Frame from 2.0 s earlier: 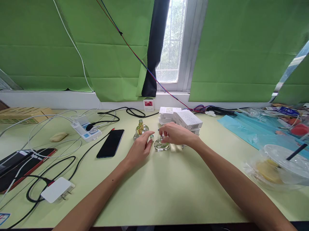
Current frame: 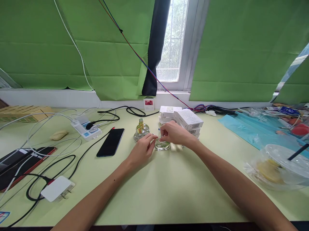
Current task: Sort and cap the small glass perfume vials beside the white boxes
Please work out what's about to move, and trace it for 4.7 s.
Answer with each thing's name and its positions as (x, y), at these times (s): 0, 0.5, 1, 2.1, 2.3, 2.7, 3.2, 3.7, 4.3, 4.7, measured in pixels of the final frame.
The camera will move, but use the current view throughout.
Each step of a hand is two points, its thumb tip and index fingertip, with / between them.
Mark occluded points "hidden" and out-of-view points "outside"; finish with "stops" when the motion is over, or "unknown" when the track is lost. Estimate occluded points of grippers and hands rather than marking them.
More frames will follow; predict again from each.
right hand: (161, 141)/(166, 139) (161, 142)/(166, 139) (161, 142)/(165, 138) (164, 136)/(168, 138) stops

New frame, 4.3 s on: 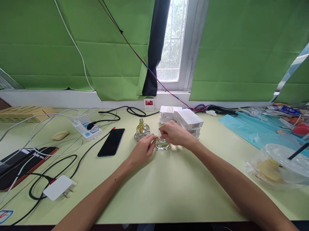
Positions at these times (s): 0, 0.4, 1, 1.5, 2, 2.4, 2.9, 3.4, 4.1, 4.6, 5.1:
left hand: (155, 141)/(159, 141) (155, 141)/(159, 141) (156, 141)/(159, 141) (156, 141)/(160, 142) (156, 141)/(160, 141) (156, 141)/(159, 141) (156, 142)/(159, 141) (153, 140)/(157, 134) (152, 140)/(157, 137) (153, 142)/(157, 141) (153, 142)/(158, 140)
right hand: (164, 136)/(167, 139) (163, 136)/(166, 139) (160, 137)/(166, 138) (161, 138)/(166, 138) (161, 138)/(166, 138) (161, 139)/(166, 138) (166, 141)/(169, 137) (161, 163)/(159, 165) (157, 162)/(158, 165) (153, 162)/(157, 166) (153, 160)/(156, 163)

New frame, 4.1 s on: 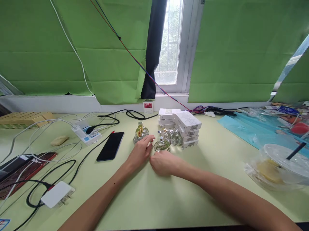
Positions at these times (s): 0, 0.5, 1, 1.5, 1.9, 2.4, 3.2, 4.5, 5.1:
left hand: (151, 143)/(156, 140) (152, 145)/(156, 144) (152, 145)/(157, 143) (152, 135)/(147, 134) (153, 134)/(152, 131) (154, 134)/(151, 131) (160, 137)/(162, 132) (161, 139)/(164, 134) (161, 140)/(164, 137)

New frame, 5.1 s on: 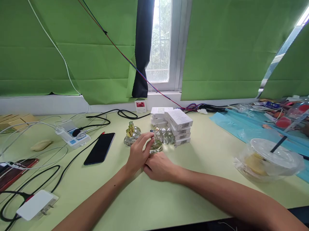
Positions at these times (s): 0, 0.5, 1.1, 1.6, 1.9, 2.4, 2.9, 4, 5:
right hand: (146, 165)/(149, 169) (147, 166)/(150, 170) (157, 147)/(158, 141) (153, 151)/(154, 138) (152, 155)/(153, 139) stops

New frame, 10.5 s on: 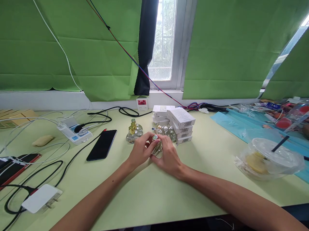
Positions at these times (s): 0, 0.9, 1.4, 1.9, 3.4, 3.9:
left hand: (158, 140)/(156, 141) (159, 141)/(157, 137) (157, 140)/(158, 140) (157, 140)/(162, 136) stops

